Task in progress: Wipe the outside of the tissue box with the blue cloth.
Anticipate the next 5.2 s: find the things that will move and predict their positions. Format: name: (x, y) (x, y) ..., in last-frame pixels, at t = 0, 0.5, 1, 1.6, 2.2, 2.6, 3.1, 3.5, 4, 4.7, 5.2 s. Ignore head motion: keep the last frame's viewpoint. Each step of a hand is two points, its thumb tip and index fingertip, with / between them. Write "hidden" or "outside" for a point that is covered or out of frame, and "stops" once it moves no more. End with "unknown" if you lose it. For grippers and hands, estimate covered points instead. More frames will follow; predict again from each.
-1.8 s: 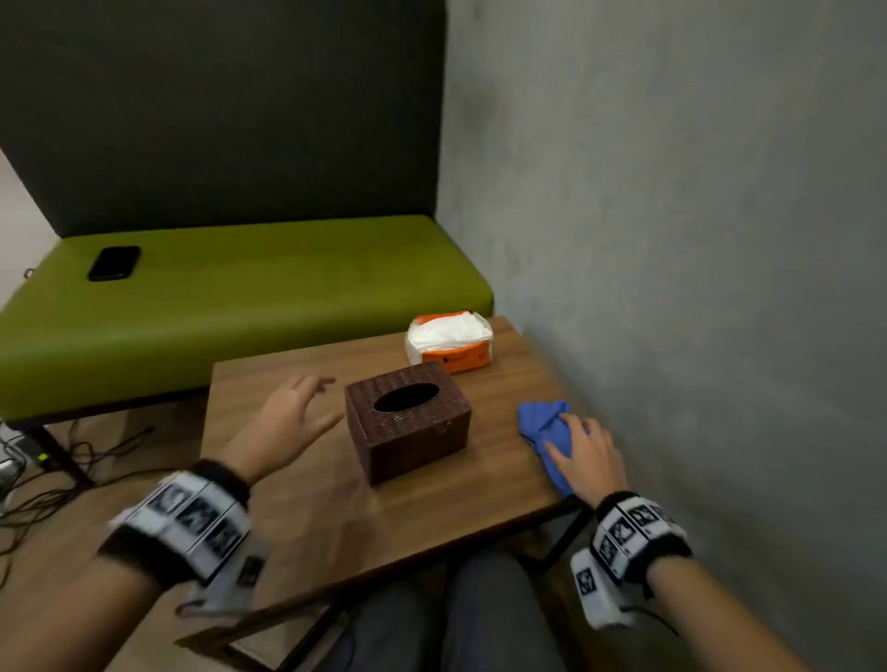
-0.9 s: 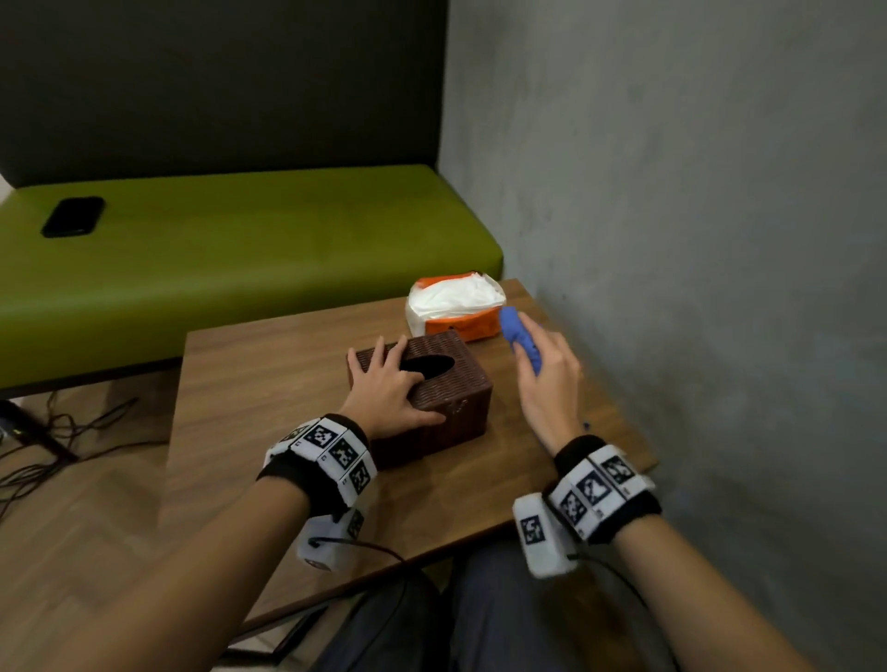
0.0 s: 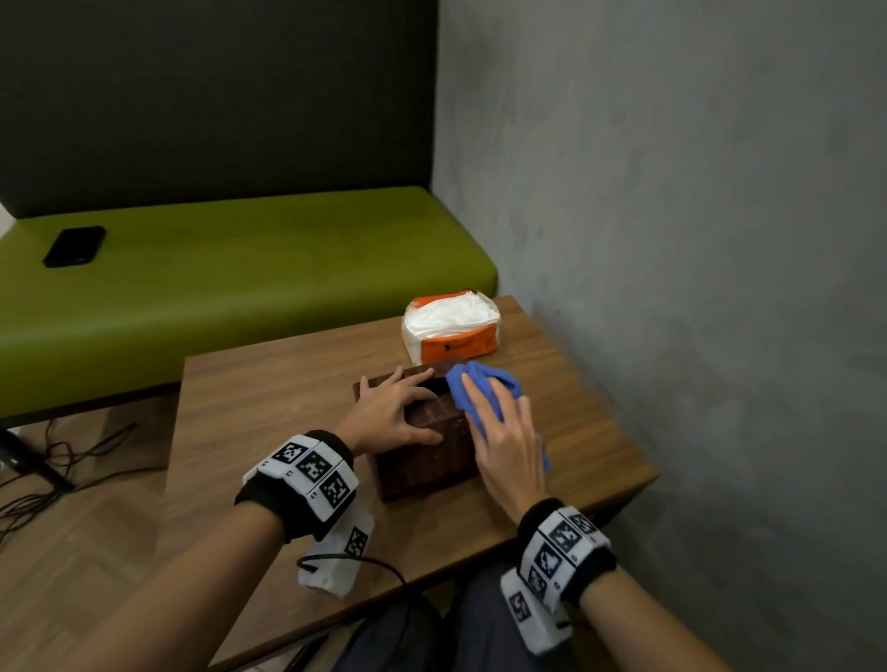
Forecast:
blue cloth: (484, 385) (493, 367) (481, 362) (458, 379) (519, 424) (480, 355) (490, 367) (503, 350) (491, 355) (542, 387) (522, 360)
brown woven tissue box cover: (423, 436) (427, 427) (430, 422) (432, 433) (452, 407) (446, 408) (451, 405) (465, 400) (463, 427) (494, 396) (489, 394)
left hand: (444, 435)/(441, 395) (432, 396)/(442, 395) (449, 447)/(432, 359) (455, 440)/(433, 360) (460, 430)/(430, 350) (489, 398)/(447, 311) (474, 408)/(426, 317) (484, 413)/(436, 337) (495, 404)/(470, 335) (514, 416)/(482, 323) (512, 423)/(488, 328)
right hand: (472, 418)/(466, 378) (490, 387)/(489, 352) (463, 395)/(456, 359) (461, 418)/(446, 378) (512, 368)/(497, 352) (476, 361)/(465, 326) (484, 382)/(470, 343) (501, 375)/(488, 334) (490, 375)/(477, 337) (537, 373)/(531, 345) (518, 367)/(508, 331)

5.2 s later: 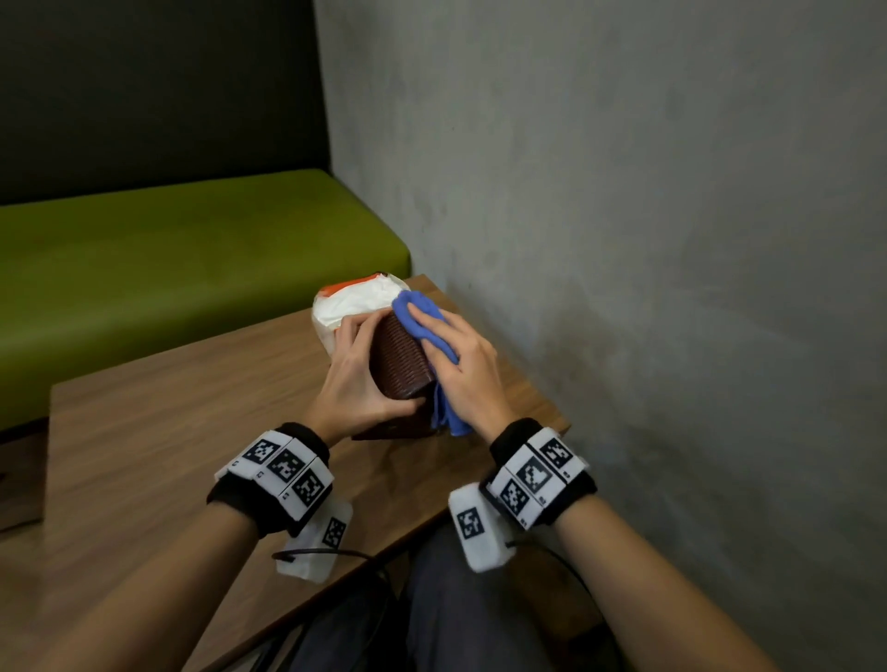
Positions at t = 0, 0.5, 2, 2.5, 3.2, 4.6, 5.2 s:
blue cloth: (428, 335) (419, 348) (443, 350) (457, 340) (455, 338) (431, 367) (420, 405)
brown woven tissue box cover: (398, 374) (391, 379) (413, 396) (415, 381) (406, 372) (413, 416) (407, 406)
left hand: (425, 398)/(392, 308) (403, 413)/(371, 323) (435, 422)/(403, 346) (423, 407)/(387, 320) (426, 411)/(376, 323) (408, 429)/(401, 426) (404, 416)/(394, 409)
right hand: (426, 344)/(412, 309) (427, 365)/(404, 328) (418, 386)/(426, 352) (447, 336)/(439, 301) (461, 355)/(439, 317) (437, 384)/(420, 356) (433, 421)/(404, 395)

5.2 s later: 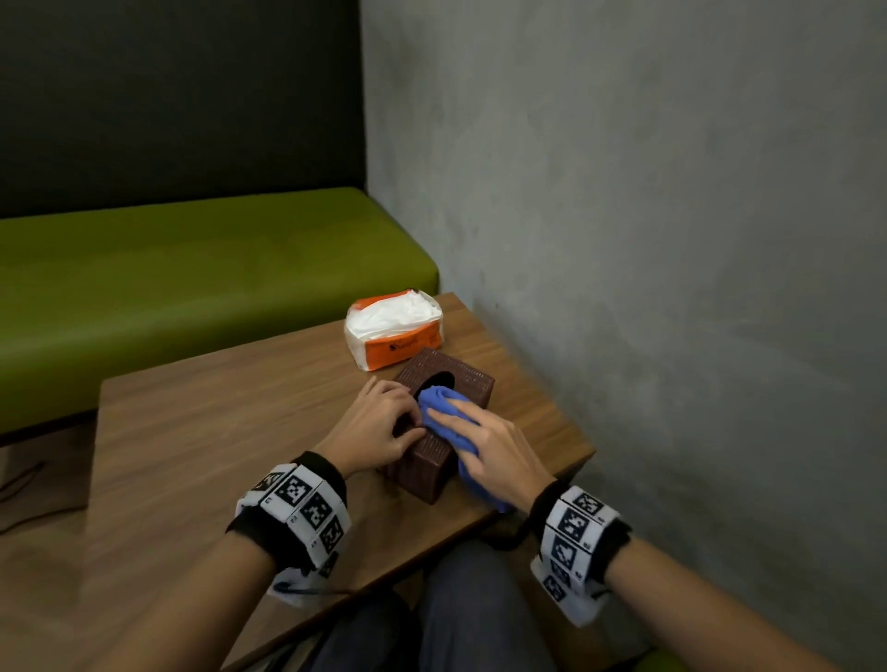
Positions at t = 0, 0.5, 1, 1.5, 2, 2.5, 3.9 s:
blue cloth: (448, 420) (462, 400) (458, 421) (453, 429) (462, 415) (454, 403) (461, 414)
brown woven tissue box cover: (435, 420) (422, 415) (417, 413) (407, 401) (413, 413) (405, 409) (417, 410)
left hand: (431, 430)/(421, 422) (427, 453)/(425, 403) (388, 438)/(412, 392) (452, 434)/(440, 407) (450, 445)/(439, 417) (445, 441)/(437, 413) (427, 439)/(424, 392)
right hand: (461, 437)/(432, 409) (473, 427)/(451, 389) (476, 449)/(441, 415) (457, 442)/(436, 407) (479, 429)/(449, 393) (459, 412)/(440, 375) (478, 433)/(445, 396)

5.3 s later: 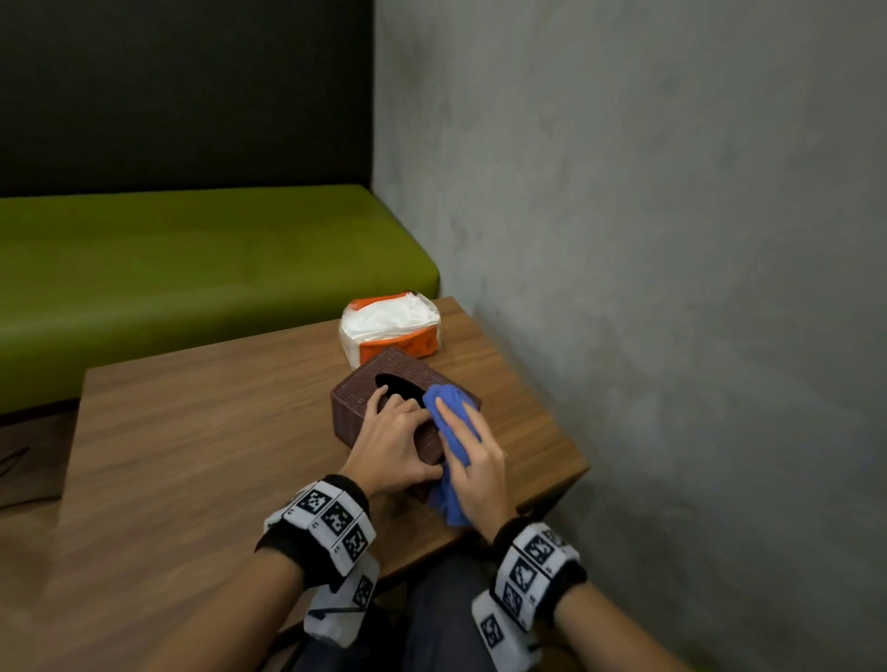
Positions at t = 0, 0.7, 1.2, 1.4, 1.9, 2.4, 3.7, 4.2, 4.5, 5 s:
blue cloth: (449, 434) (469, 375) (442, 342) (407, 375) (423, 381) (419, 410) (423, 428) (457, 395) (439, 403) (424, 406)
brown woven tissue box cover: (399, 402) (419, 420) (407, 428) (408, 467) (440, 479) (423, 462) (400, 465) (420, 461) (387, 466) (395, 469)
flat dark brown tissue box base tray: hidden hidden hidden hidden (427, 431) (439, 391) (421, 397) (415, 412) (392, 412) (384, 406)
left hand: (449, 468)/(442, 418) (442, 416)/(435, 376) (371, 375)/(399, 372) (373, 404)/(406, 413) (434, 431)/(416, 379) (421, 422)/(376, 363) (416, 456)/(374, 365) (396, 472)/(384, 372) (394, 449)/(385, 369) (428, 464)/(384, 378)
right hand: (443, 432)/(438, 398) (468, 381)/(460, 342) (413, 365)/(421, 328) (395, 383)/(405, 334) (445, 401)/(422, 357) (441, 425)/(405, 388) (457, 454)/(414, 414) (489, 421)/(448, 384) (462, 429)/(431, 385) (461, 443)/(419, 396)

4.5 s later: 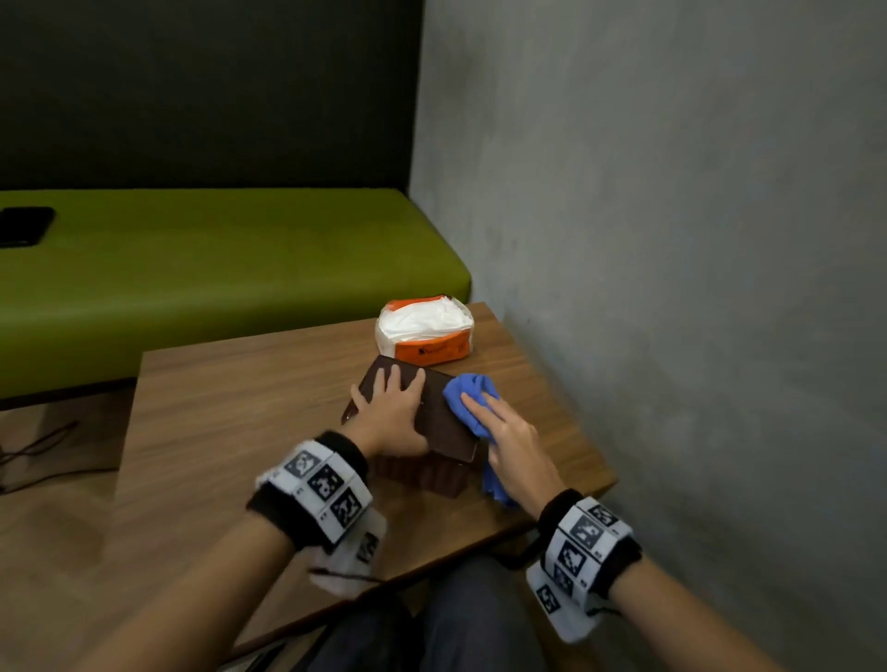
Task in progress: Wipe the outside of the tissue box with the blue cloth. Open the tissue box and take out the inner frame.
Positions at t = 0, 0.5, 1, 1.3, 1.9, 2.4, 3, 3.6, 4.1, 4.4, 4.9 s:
blue cloth: (473, 405) (459, 409) (475, 438) (469, 419) (471, 381) (453, 427) (506, 355) (540, 374) (541, 439) (539, 431) (512, 424)
brown woven tissue box cover: (420, 463) (428, 466) (422, 469) (434, 457) (437, 463) (435, 468) (466, 445) (461, 400) (465, 390) (444, 382) (449, 380)
flat dark brown tissue box base tray: (427, 410) (420, 404) (425, 403) (431, 394) (438, 398) (429, 392) (446, 388) (463, 405) (469, 405) (444, 386) (452, 394)
left hand: (427, 447)/(421, 368) (464, 462)/(420, 377) (447, 465)/(433, 385) (431, 457)/(424, 376) (456, 433)/(414, 374) (454, 475)/(413, 376) (454, 448)/(437, 375) (440, 491)/(456, 381) (437, 487)/(457, 388) (421, 471)/(427, 371) (448, 466)/(430, 342)
right hand: (495, 432)/(465, 386) (492, 446)/(454, 397) (505, 451)/(462, 414) (491, 459)/(462, 406) (498, 408)/(468, 368) (479, 468)/(446, 418) (518, 391)/(492, 348) (525, 338)/(498, 316) (541, 385)/(513, 358) (536, 407)/(520, 392) (508, 343)/(477, 342)

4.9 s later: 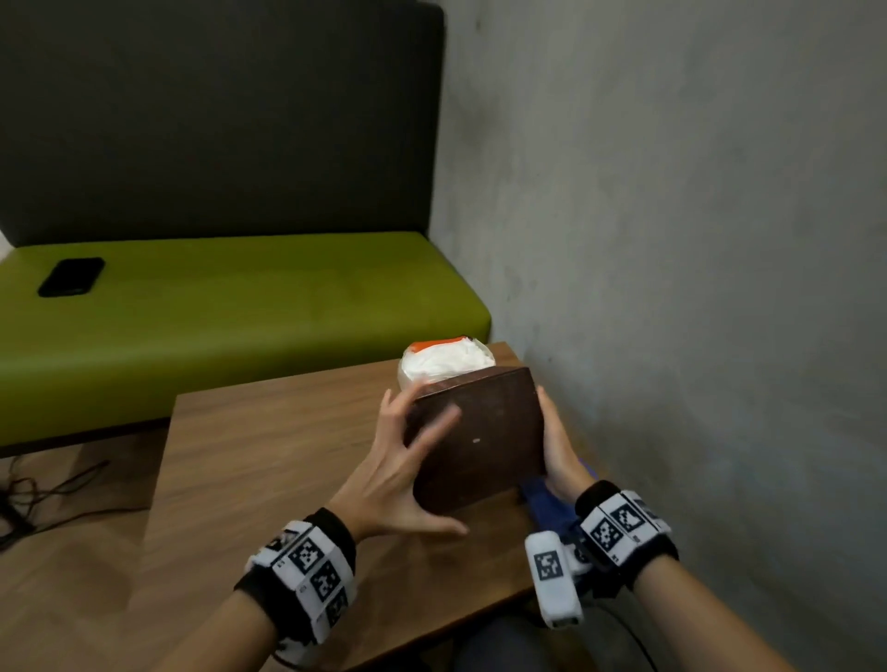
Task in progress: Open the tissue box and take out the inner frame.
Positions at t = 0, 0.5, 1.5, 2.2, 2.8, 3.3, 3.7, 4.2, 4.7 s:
brown woven tissue box cover: (474, 427) (448, 422) (423, 453) (442, 453) (446, 428) (535, 437) (520, 447) (456, 423) (443, 475)
flat dark brown tissue box base tray: (477, 441) hidden hidden hidden (419, 490) (401, 475) (351, 493) (315, 487) (315, 487)
left hand: (474, 517)/(455, 389) (411, 424)/(382, 378) (421, 524)/(379, 420) (426, 533)/(376, 420) (422, 528)/(376, 429) (382, 534)/(354, 420) (320, 568)/(313, 446) (421, 434)/(418, 423) (390, 457)/(383, 432)
right hand: (532, 387)/(500, 386) (510, 404)/(495, 391) (399, 490)/(420, 441) (432, 480)/(446, 443) (442, 451)/(461, 417) (499, 462)/(518, 420) (480, 473)/(501, 441) (506, 408)/(498, 403) (508, 458)/(504, 456)

